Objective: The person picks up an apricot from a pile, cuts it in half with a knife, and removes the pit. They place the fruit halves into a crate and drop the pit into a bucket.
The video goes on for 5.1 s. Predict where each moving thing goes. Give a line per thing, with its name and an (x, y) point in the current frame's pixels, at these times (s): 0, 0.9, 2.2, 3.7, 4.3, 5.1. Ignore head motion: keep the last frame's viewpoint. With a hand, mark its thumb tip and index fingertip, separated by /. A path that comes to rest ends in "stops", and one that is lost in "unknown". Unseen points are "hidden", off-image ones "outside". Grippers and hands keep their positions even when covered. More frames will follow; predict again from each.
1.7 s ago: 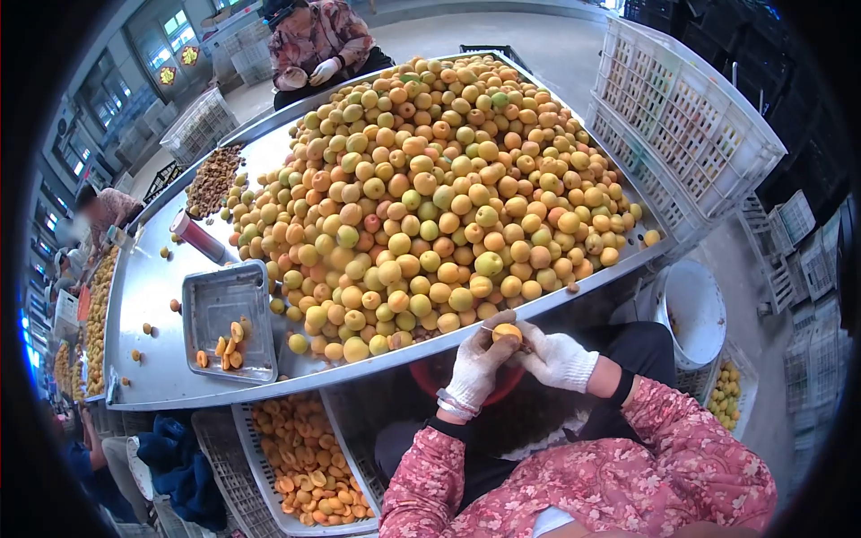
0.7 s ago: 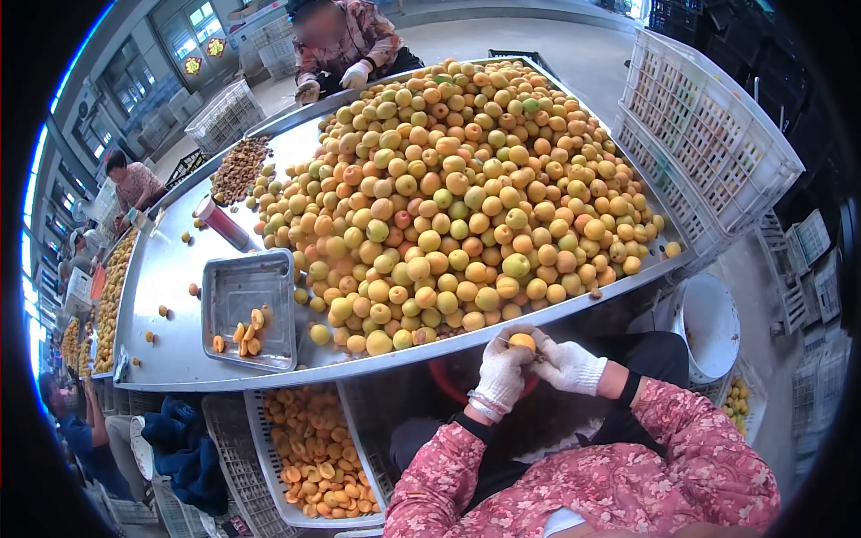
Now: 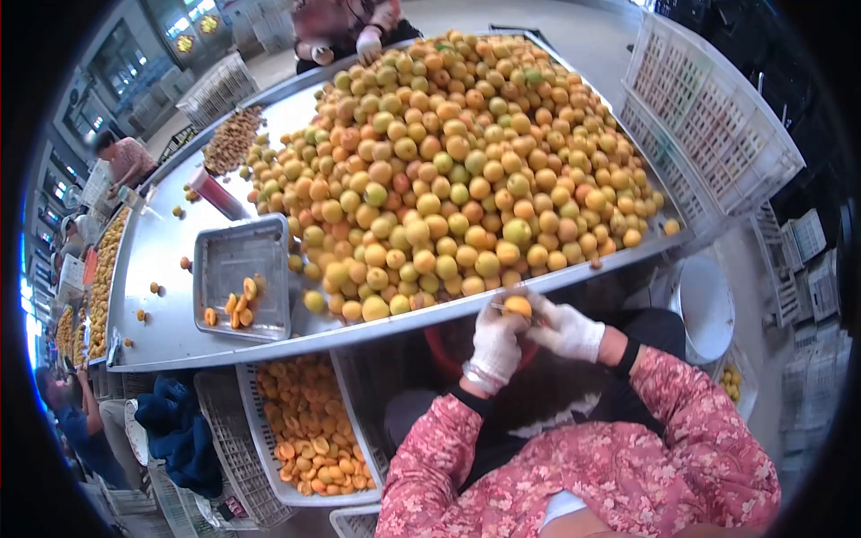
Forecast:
curved knife with red handle: (527, 317) (528, 314) (523, 294) (498, 287) (492, 271) (569, 210)
yellow-orange apricot: (518, 308) (518, 298) (512, 291) (486, 281) (472, 284) (500, 282)
cut apricot half: hidden hidden hidden hidden (496, 251) (494, 232)
left hand: (521, 324)/(524, 291) (524, 314)/(522, 280) (517, 306)/(509, 282) (487, 289)/(486, 272) (479, 290)/(474, 270) (506, 283)/(502, 261)
right hand: (528, 335)/(523, 289) (530, 322)/(530, 275) (529, 314)/(511, 272) (502, 294)/(492, 266) (486, 300)/(491, 296) (539, 201)/(538, 194)

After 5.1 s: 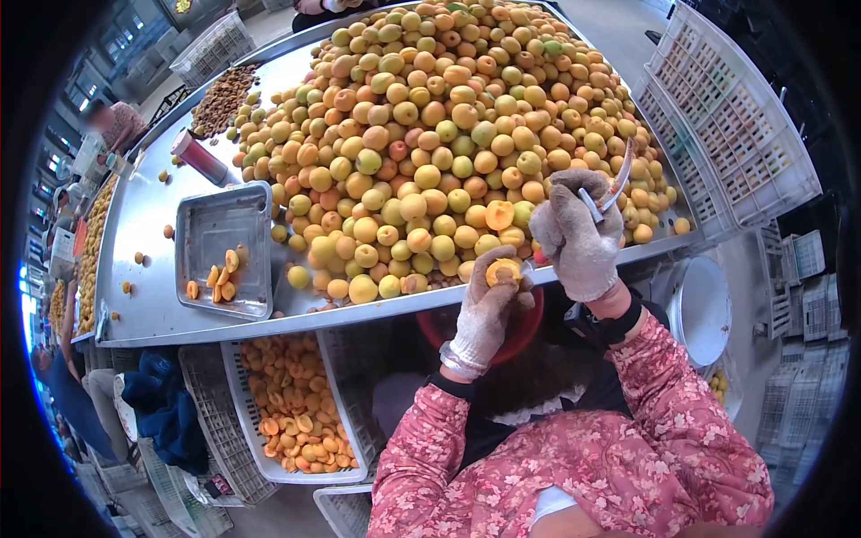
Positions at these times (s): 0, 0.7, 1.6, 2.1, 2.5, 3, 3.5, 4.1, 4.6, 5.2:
curved knife with red handle: (595, 208) (582, 216) (581, 200) (578, 213) (558, 214) (560, 217) (549, 223) (606, 194) (638, 199) (651, 199)
yellow-orange apricot: (503, 274) (516, 287) (525, 286) (534, 293) (534, 298) (522, 293) (525, 308) (529, 324) (530, 346) hidden
left hand: (510, 277)/(506, 249) (536, 299)/(532, 275) (550, 301)/(538, 276) (554, 305)/(544, 279) (555, 312)/(547, 292) (546, 303)/(527, 275) (543, 314)/(532, 280) (539, 308)/(544, 317) (540, 319)/(543, 340) (522, 224)/(504, 198)
right hand: (561, 193)/(560, 184) (545, 208)/(543, 195) (556, 201)/(550, 204) (548, 217)/(547, 216) (537, 222)/(534, 226) (530, 222)/(531, 222) (531, 220)/(532, 229) (586, 196)/(585, 202) (621, 198)/(617, 199) (635, 193)/(635, 196)

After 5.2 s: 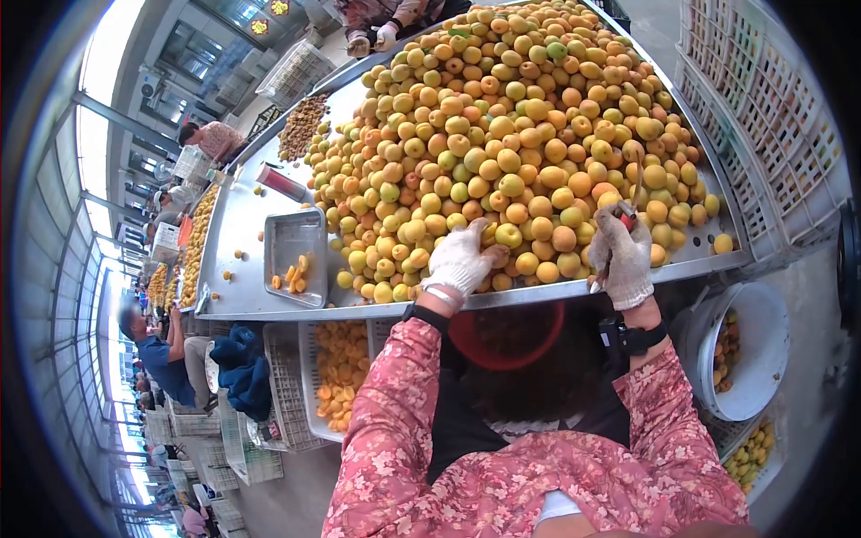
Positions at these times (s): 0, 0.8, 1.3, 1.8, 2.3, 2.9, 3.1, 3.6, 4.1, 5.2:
curved knife with red handle: (626, 218) (657, 288) (676, 294) (684, 290) (684, 286) (689, 295) (674, 323) (547, 430) (538, 424) (512, 439)
orange apricot: hidden hidden hidden hidden hidden (619, 263) (582, 336) (520, 437) (507, 440) (468, 447)
left hand: (495, 247)/(482, 223) (340, 357)/(332, 349) (508, 288)/(505, 267) (615, 240)/(628, 216) (622, 225)/(636, 202) (614, 263)/(618, 241) (557, 328)/(589, 319) (513, 444)/(531, 411) (513, 448)/(512, 418) (456, 462)/(470, 416)
right hand: (602, 213)/(604, 216) (654, 272)/(636, 271) (659, 286)/(663, 289) (670, 284)/(671, 288) (668, 285)/(669, 288) (697, 286)/(671, 295) (681, 318)/(654, 329) (539, 449)/(540, 439) (529, 431)/(518, 428) (499, 457)/(503, 450)

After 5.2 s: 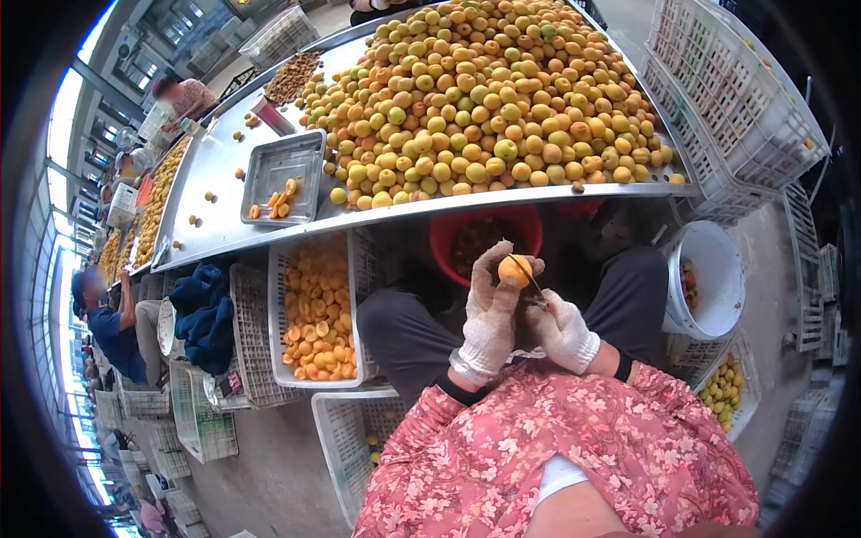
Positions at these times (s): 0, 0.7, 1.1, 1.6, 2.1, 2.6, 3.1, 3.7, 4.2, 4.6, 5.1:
curved knife with red handle: (538, 292) (541, 294) (540, 293) (538, 290) (540, 293) (543, 293) (542, 291) (551, 298) (527, 293) (547, 286) (532, 314)
orange apricot: (515, 272) (524, 273) (521, 267) (520, 269) (522, 271) (519, 272) (522, 277) (531, 288) (521, 292) (522, 283) (506, 287)
left hand: (511, 280)/(510, 248) (504, 267)/(522, 250) (496, 263)/(518, 244) (495, 263)/(521, 250) (494, 259)/(524, 253) (507, 264)/(524, 256) (525, 280)/(524, 259) (539, 298)/(536, 273) (523, 298)/(526, 276) (519, 304)/(519, 270) (498, 276)/(502, 255)
right hand: (529, 313)/(529, 310) (527, 306)/(528, 290) (530, 309)/(531, 293) (527, 309)/(530, 296) (528, 309)/(531, 294) (534, 306)/(533, 297) (538, 306)/(533, 308) (544, 306)/(539, 270) (527, 313)/(530, 275) (532, 295)/(528, 265) (524, 320)/(521, 272)

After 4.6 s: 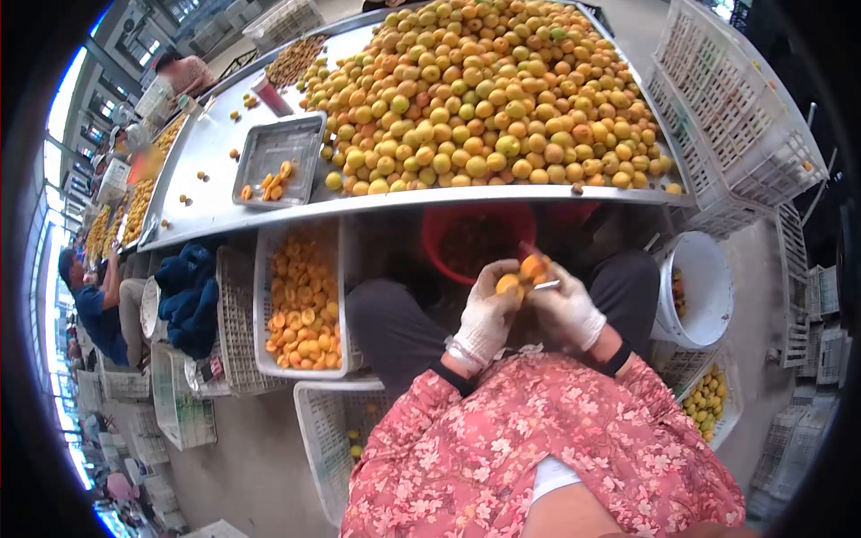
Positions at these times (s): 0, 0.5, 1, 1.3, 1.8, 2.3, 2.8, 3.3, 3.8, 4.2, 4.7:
curved knife with red handle: (545, 284) (528, 310) (600, 237) (597, 249) (588, 244) (580, 245) (527, 236) (571, 257) (574, 292) (590, 272) (579, 274)
orange apricot: (519, 278) (504, 282) (525, 304) (530, 306) (537, 315) (530, 293) hidden hidden hidden hidden hidden
left hand: (516, 300)/(517, 266) (497, 270)/(501, 250) (537, 309)/(531, 278) (546, 314)/(538, 284) (551, 321)/(542, 294) (525, 266)/(541, 275) (516, 270)/(518, 251) (290, 266)/(284, 263) (521, 171)/(519, 161) (548, 166)/(562, 140) (555, 151)/(559, 145)
right hand: (529, 292)/(526, 261) (520, 316)/(520, 267) (569, 227)/(573, 215) (564, 240)/(572, 223) (573, 228)/(572, 233) (593, 209)/(586, 222) (513, 254)/(519, 239) (554, 244)/(558, 252) (561, 294)/(563, 303) (581, 278)/(583, 284) (570, 279)/(570, 288)

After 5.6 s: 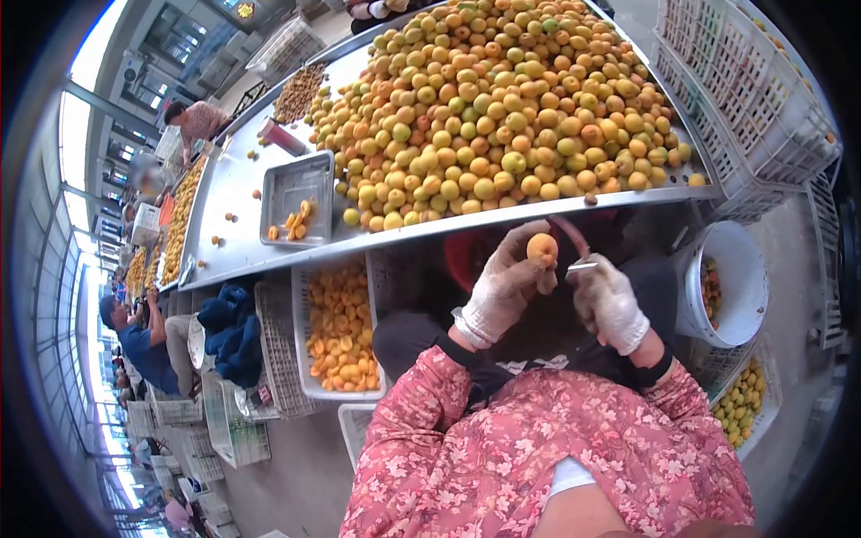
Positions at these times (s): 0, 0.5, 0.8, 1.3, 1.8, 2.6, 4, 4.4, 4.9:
curved knife with red handle: (583, 262) (534, 316) (536, 327) (533, 327) (530, 337) (536, 330) (538, 321) (528, 311) (524, 318)
orange apricot: (542, 250) (518, 325) (515, 340) (500, 327) (498, 325) (503, 314) (521, 310) (508, 304) (507, 316)
left hand: (540, 262)/(544, 230) (531, 341)/(519, 308) (524, 354)/(508, 318) (516, 346)/(504, 310) (509, 341)/(497, 304) (482, 312)/(517, 297) (494, 306)/(538, 295) (495, 309)/(524, 295) (520, 316)/(519, 294)
right hand: (586, 269)/(576, 273) (537, 337)/(538, 326) (533, 344)/(535, 338) (534, 339)/(532, 359) (527, 361)/(539, 355) (529, 341)/(532, 330) (530, 338)/(533, 325) (529, 336)/(528, 322) (524, 343)/(521, 318)

